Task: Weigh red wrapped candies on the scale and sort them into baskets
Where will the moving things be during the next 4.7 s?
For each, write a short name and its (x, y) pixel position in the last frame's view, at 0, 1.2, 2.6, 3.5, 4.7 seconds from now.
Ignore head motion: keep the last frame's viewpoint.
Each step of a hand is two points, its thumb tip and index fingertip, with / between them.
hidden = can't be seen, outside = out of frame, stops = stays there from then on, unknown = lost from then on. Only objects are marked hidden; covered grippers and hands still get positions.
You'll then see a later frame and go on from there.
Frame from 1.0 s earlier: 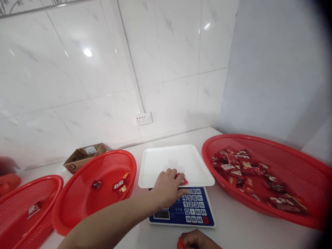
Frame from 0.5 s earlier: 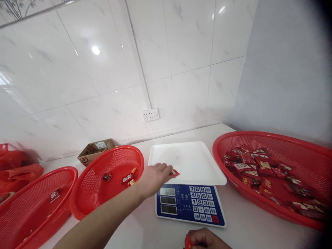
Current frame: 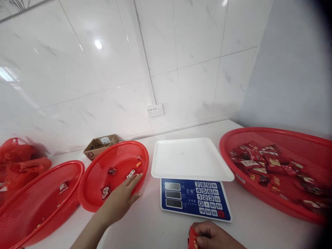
left hand: (138, 188)/(140, 172) (197, 244)/(199, 229) (195, 243)/(198, 229) (194, 240)/(196, 225) (196, 244)/(198, 228)
right hand: (195, 240)/outside (194, 248)/outside (194, 239)/(190, 246) (194, 240)/(190, 245) (193, 241)/(191, 247)

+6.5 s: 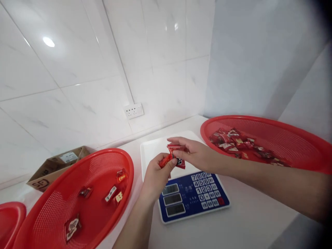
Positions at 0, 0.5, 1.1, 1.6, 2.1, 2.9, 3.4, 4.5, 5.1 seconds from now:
red candy packet with black and white print: (178, 158) (181, 147) hidden hidden hidden (183, 140) stops
orange-red candy with yellow lettering: (165, 160) (157, 155) (177, 146) (178, 145) hidden hidden hidden hidden hidden
small red candy with gold mark: hidden (159, 168) (157, 156) (160, 155) (165, 158) (158, 156) (159, 156) (158, 156) (163, 160)
left hand: (177, 156)/(176, 160) (159, 153)/(158, 156) (160, 158)/(155, 151) (163, 157)/(159, 150) (164, 158)/(162, 152) (156, 156)/(154, 151) (157, 157)/(153, 150) (166, 161)/(159, 152) (160, 156)/(162, 157)
right hand: (173, 152)/(165, 144) (177, 137)/(173, 129) (176, 143)/(176, 146) (178, 142)/(176, 146) (170, 148)/(168, 153) (161, 155)/(163, 158) (163, 153)/(161, 154) (163, 159)/(160, 154) (165, 161)/(163, 162)

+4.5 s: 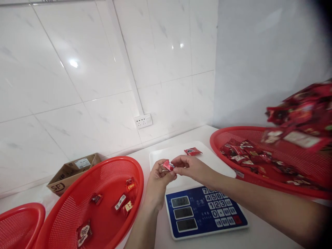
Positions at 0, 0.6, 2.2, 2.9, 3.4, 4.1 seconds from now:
small red candy with gold mark: (168, 165) (173, 170) (174, 174) stops
left hand: (176, 171)/(169, 162) (171, 166)/(172, 167) (161, 161)/(156, 156) (169, 164)/(164, 161) (170, 165)/(165, 161) (172, 166)/(166, 162)
right hand: (174, 169)/(170, 164) (176, 171)/(173, 172) (251, 153)/(240, 146) (258, 152)/(247, 137) (262, 158)/(249, 145) (262, 142)/(249, 131)

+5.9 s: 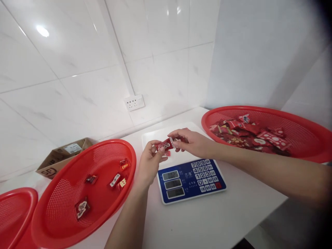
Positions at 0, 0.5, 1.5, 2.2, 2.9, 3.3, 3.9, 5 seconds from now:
dark red candy with white lettering: (163, 145) (152, 140) (168, 139) stops
dark red candy packet with white heart label: (177, 143) (180, 151) stops
left hand: (165, 145)/(161, 143) (153, 143)/(150, 139) (142, 138)/(142, 134) (140, 138)/(141, 134) (146, 139)/(146, 135) (153, 142)/(150, 136) stops
right hand: (174, 142)/(167, 138) (185, 140)/(180, 135) (180, 137)/(176, 136) unknown

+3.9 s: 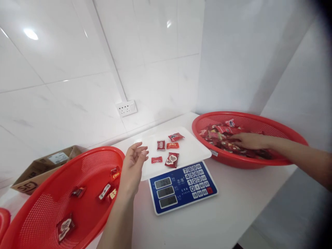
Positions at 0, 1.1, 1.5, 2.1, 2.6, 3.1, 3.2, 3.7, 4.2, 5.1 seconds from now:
small red candy with gold mark: (157, 160) (157, 160) (157, 160) (157, 160) (157, 160) (157, 160) (157, 160) (157, 160) (157, 160) (169, 152)
dark brown candy with red ends: hidden hidden (203, 136) (179, 148) (181, 147) stops
red plastic basket: hidden hidden hidden hidden hidden (51, 220) (51, 220) (51, 220) (59, 220) (80, 219)
left hand: (145, 149)/(142, 144) (145, 148)/(142, 143) (147, 148)/(144, 145) (142, 147)/(141, 144) (143, 148)/(142, 144) (142, 148)/(141, 144) (143, 149)/(142, 144) (157, 154)/(155, 146) unknown
right hand: (232, 140)/(228, 142) (227, 128)/(229, 132) (204, 128)/(202, 132) (170, 141)/(169, 139) (164, 159)/(156, 151) (174, 148)/(168, 144) (193, 140)/(188, 137) (222, 134)/(220, 129) (222, 137)/(217, 132) (210, 148)/(203, 142)

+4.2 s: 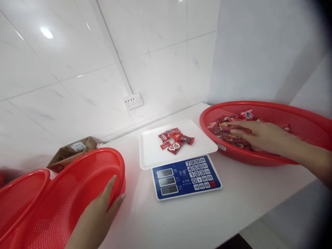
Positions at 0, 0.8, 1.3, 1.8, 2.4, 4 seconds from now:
dark red candy with white lettering: (164, 137) (164, 137) (140, 154) (107, 178) (107, 192) hidden
red plastic basket: (72, 195) (81, 196) stops
right hand: (231, 130)/(227, 125) (216, 142)/(210, 135) (216, 142)/(210, 135) (217, 142)/(210, 135) (217, 142)/(209, 135) (249, 132)/(238, 127)

